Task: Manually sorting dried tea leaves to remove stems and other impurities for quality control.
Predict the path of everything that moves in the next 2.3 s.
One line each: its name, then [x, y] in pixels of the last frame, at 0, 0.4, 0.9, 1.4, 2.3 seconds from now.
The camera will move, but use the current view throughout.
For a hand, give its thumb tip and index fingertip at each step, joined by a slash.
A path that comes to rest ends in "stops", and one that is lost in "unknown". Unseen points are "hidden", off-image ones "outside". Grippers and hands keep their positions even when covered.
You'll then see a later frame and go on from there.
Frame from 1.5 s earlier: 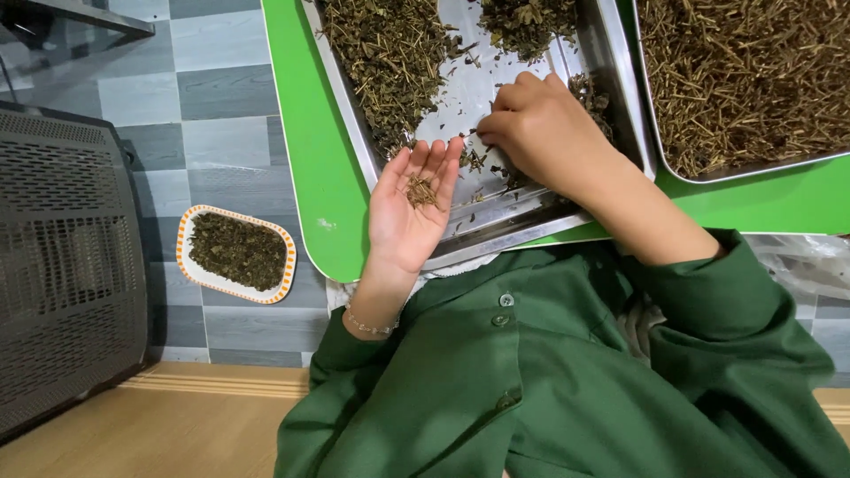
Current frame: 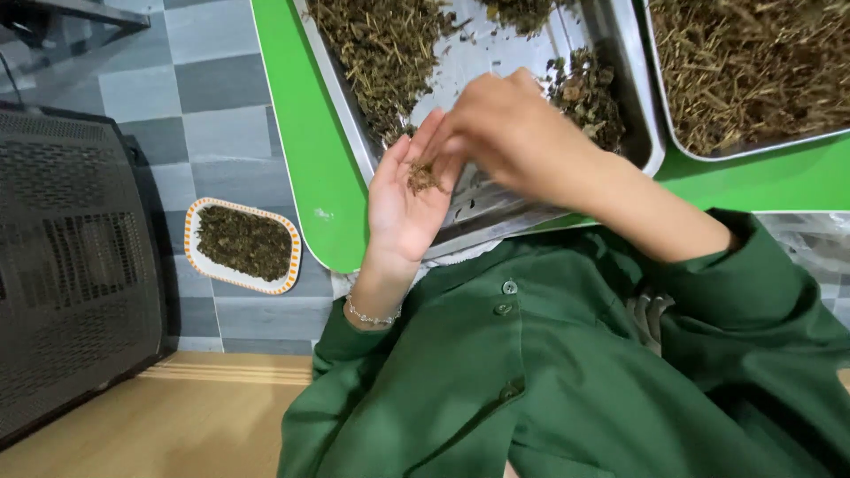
small bunch of brown tea stems: [422, 178] [413, 179] [417, 179] [410, 178] [398, 176]
left hand: [405, 138]/[438, 117] [392, 138]/[419, 120] [397, 139]/[420, 127] [402, 135]/[429, 121] [376, 140]/[392, 127]
right hand: [442, 151]/[443, 150] [469, 122]/[477, 116] [486, 119]/[499, 133] [420, 160]/[425, 171] [468, 158]/[476, 139]

